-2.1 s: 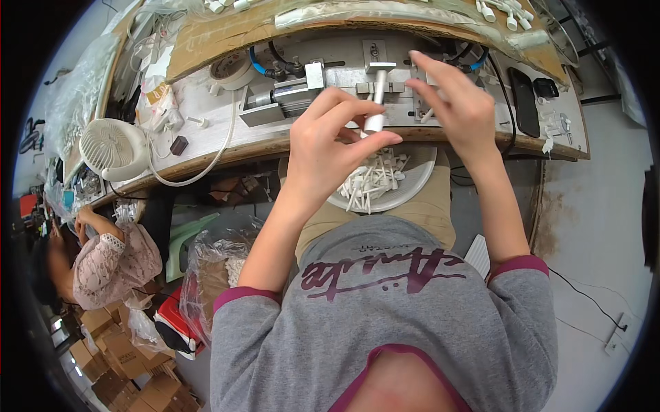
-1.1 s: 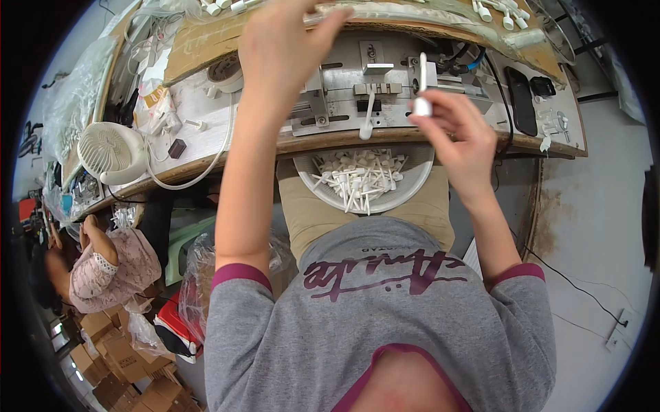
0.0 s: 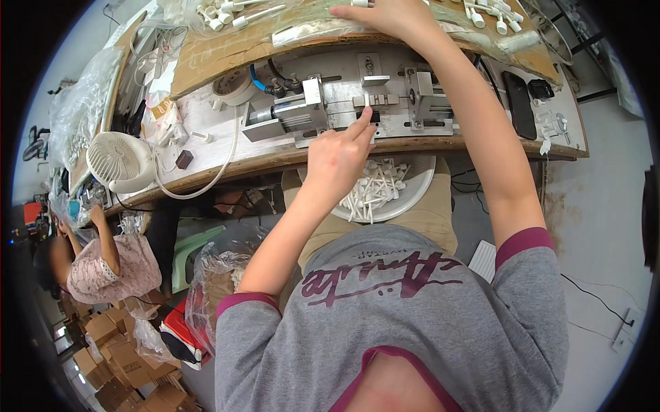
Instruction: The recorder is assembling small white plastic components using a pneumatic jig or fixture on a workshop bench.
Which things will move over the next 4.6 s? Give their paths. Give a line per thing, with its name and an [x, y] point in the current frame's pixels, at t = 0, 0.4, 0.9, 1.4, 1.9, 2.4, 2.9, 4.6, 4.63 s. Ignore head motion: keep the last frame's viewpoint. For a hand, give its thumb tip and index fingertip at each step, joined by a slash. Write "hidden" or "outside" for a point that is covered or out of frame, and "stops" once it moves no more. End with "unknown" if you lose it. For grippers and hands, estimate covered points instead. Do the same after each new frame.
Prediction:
white plastic applicator wand: [360, 3] [391, 40] [368, 103] [368, 116] hidden hidden hidden hidden hidden
white plastic applicator wand: hidden hidden hidden [346, 30] [365, 99] [368, 117] hidden hidden hidden
white plastic applicator wand: hidden hidden hidden hidden [378, 3] [384, 69] [315, 97] [319, 183] [332, 186]
left hand: [371, 147]/[372, 131] [378, 138]/[376, 119] [372, 1]/outside [356, 45]/[346, 31] [372, 142]/[372, 125] [373, 88]/[362, 73] [334, 93]/[335, 84] [324, 197]/[332, 192] [329, 198]/[337, 194]
right hand: [344, 11]/[374, 1] [388, 65]/[391, 46] [378, 139]/[377, 129] [363, 111]/[369, 91] [386, 4]/[395, 5] [408, 61]/[407, 56] [410, 170]/[406, 164] [351, 191]/[352, 185] [351, 192]/[350, 186]

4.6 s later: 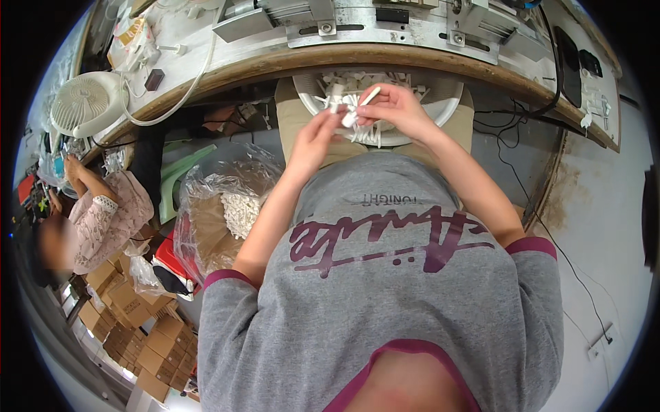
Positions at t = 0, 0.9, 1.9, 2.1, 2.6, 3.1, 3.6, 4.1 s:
white plastic applicator wand: [335, 99] [325, 117] [293, 161] [292, 161] [317, 161] hidden hidden hidden
white plastic applicator wand: [359, 107] [362, 133] [356, 156] [357, 156] [363, 153] hidden hidden hidden
white plastic applicator wand: hidden hidden [392, 145] [395, 149] [421, 130] [436, 119] [437, 130] [435, 39]
left hand: [331, 112]/[342, 108] [333, 119]/[349, 124] [340, 133]/[334, 171] [340, 134]/[335, 171] [353, 130]/[343, 162] [354, 128]/[339, 92] [387, 101]/[370, 82] [391, 96]/[415, 47]
right hand: [358, 108]/[358, 101] [376, 128]/[374, 120] [395, 151]/[388, 137] [396, 154]/[391, 145] [389, 157]/[388, 153] [459, 123]/[461, 122] [457, 135]/[460, 132] [448, 27]/[451, 24]

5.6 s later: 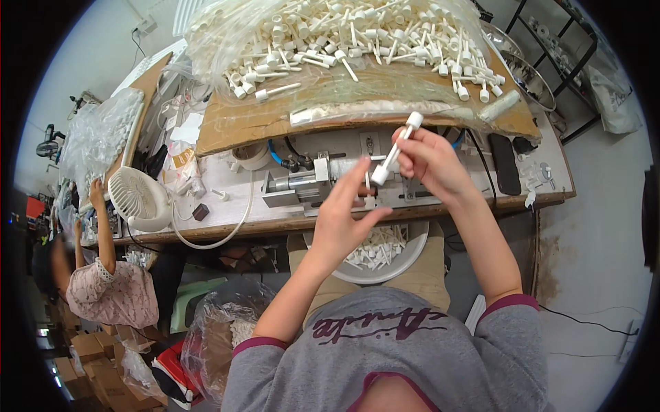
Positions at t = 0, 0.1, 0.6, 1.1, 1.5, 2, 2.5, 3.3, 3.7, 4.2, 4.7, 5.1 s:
white plastic applicator wand: [387, 163] [382, 185] [366, 172] [368, 184] hidden hidden hidden hidden hidden hidden hidden hidden
white plastic applicator wand: [409, 128] [398, 145] [421, 164] [397, 184] [368, 177] [367, 189] hidden hidden hidden hidden hidden hidden
white plastic applicator wand: [275, 91] [275, 91] [275, 91] [275, 91] [284, 90] [296, 131] [323, 203] [360, 184] [371, 194] [367, 181] [365, 172] hidden
white plastic applicator wand: hidden hidden hidden hidden hidden hidden hidden hidden hidden [396, 93] [385, 95] [400, 146]
left hand: [382, 209]/[375, 170] [384, 207]/[383, 174] [369, 211]/[371, 196] [364, 179]/[365, 158] [273, 97]/[271, 87] [306, 137]/[298, 121] [330, 233]/[326, 212] [364, 214]/[365, 197] [375, 222]/[376, 205] [370, 218]/[371, 203] [369, 210]/[369, 198] [376, 177]/[370, 157]
right hand: [398, 139]/[389, 139] [395, 156]/[385, 154] [431, 165]/[413, 151] [398, 210]/[401, 194] [375, 213]/[375, 204] [361, 154]/[367, 137] [361, 33]/[326, 9] [377, 60]/[352, 42] [370, 76]/[354, 49] [394, 92]/[406, 81] [369, 98]/[397, 94] [402, 170]/[405, 153]

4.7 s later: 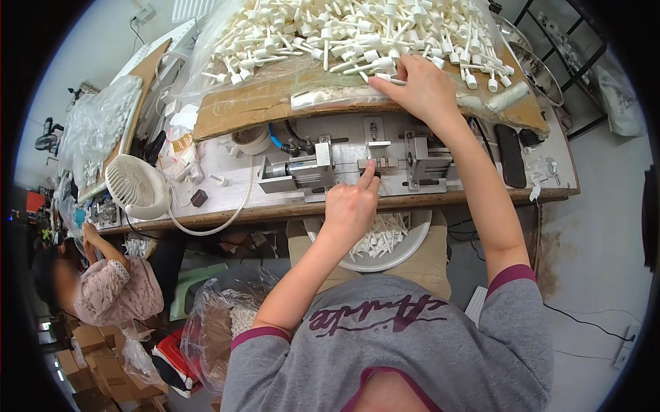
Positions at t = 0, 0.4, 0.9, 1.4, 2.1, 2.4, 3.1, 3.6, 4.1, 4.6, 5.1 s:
white plastic applicator wand: [391, 79] [406, 132] [370, 157] [365, 210] hidden hidden hidden hidden hidden hidden hidden
white plastic applicator wand: hidden [377, 66] [389, 63] [370, 168] hidden hidden hidden hidden hidden hidden hidden
white plastic applicator wand: hidden [423, 75] [423, 75] [422, 73] [428, 89] [406, 125] [368, 157] hidden hidden hidden hidden
white plastic applicator wand: hidden hidden hidden hidden hidden [363, 42] [358, 76] [370, 173] [370, 158] [361, 206] hidden
white plastic applicator wand: hidden hidden hidden hidden hidden hidden hidden [387, 76] [388, 100] [369, 164] [372, 176]
white plastic applicator wand: hidden hidden hidden hidden hidden hidden hidden hidden [341, 78] [348, 73] [359, 140]
left hand: [372, 197]/[372, 184] [380, 164]/[375, 143] [400, 72]/[378, 60] [370, 194]/[373, 175] [379, 184]/[374, 167] [369, 49]/[354, 38] [361, 81]/[357, 64] [363, 198]/[363, 181] [374, 199]/[374, 184] [334, 75]/[331, 62] [362, 167]/[359, 146]
right hand: [374, 83]/[404, 80] [407, 157]/[411, 140] [377, 194]/[377, 185] [434, 76]/[436, 64] [435, 102]/[426, 86] [409, 153]/[407, 132] [377, 191]/[374, 187] [381, 85]/[385, 71] [384, 109]/[391, 94] [384, 203]/[381, 192] [392, 136]/[393, 119]

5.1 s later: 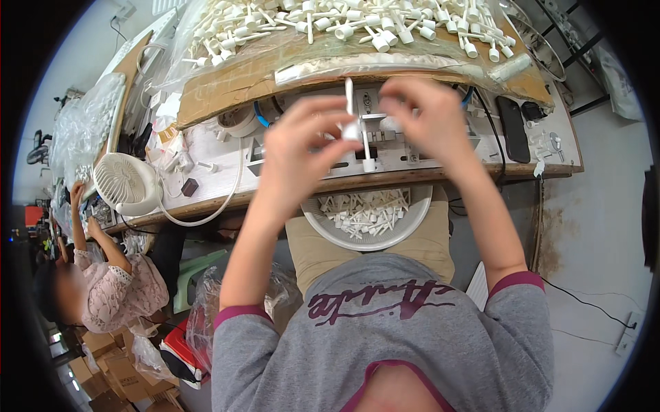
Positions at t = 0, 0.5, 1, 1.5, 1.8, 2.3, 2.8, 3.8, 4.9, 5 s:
white plastic applicator wand: [350, 112] [363, 131] [364, 177] hidden hidden hidden hidden hidden hidden hidden
white plastic applicator wand: hidden [388, 38] [368, 136] [365, 152] hidden hidden hidden hidden hidden hidden
white plastic applicator wand: hidden hidden hidden [349, 53] [361, 146] hidden hidden hidden hidden hidden
white plastic applicator wand: hidden hidden hidden hidden [367, 39] [383, 113] [365, 131] hidden hidden hidden
white plastic applicator wand: hidden hidden hidden [355, 41] [355, 41] [355, 41] [364, 41] [362, 130] hidden hidden
white plastic applicator wand: hidden hidden hidden hidden hidden hidden hidden [402, 66] [356, 177] [356, 177]
left hand: [356, 142]/[351, 120] [370, 175]/[369, 160] [352, 21]/[330, 13] [359, 67]/[349, 51] [365, 181]/[365, 166] [373, 169]/[369, 151] [362, 50]/[357, 35] [372, 172]/[370, 157] [406, 66]/[402, 46] [408, 67]/[404, 47]
right hand: [387, 108]/[387, 89] [376, 57]/[379, 41] [377, 177]/[374, 165] [368, 143]/[368, 124] [363, 43]/[370, 33] [386, 140]/[390, 120] [375, 171]/[375, 162] [399, 82]/[401, 67] [438, 37]/[427, 21] [435, 39]/[421, 26]

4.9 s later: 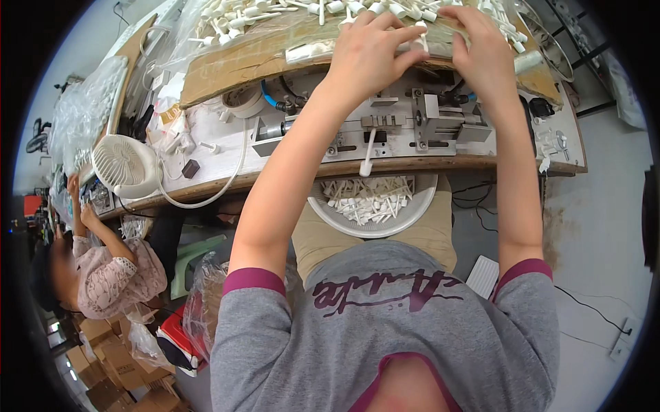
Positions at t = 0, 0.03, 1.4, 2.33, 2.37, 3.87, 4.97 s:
white plastic applicator wand: [422, 37] [424, 36] [374, 156] hidden hidden hidden hidden
white plastic applicator wand: hidden hidden hidden hidden hidden [440, 40] [374, 116]
left hand: [421, 53]/[418, 33] [422, 54]/[420, 34] [356, 29]/[353, 12] [377, 160]/[378, 144] [377, 160]/[378, 144] [376, 159]/[379, 144] outside
right hand: [454, 27]/[444, 11] [451, 29]/[438, 15] [391, 165]/[387, 151] [415, 27]/[415, 13] [410, 29]/[412, 16] [429, 52]/[428, 39] [378, 157]/[378, 140]

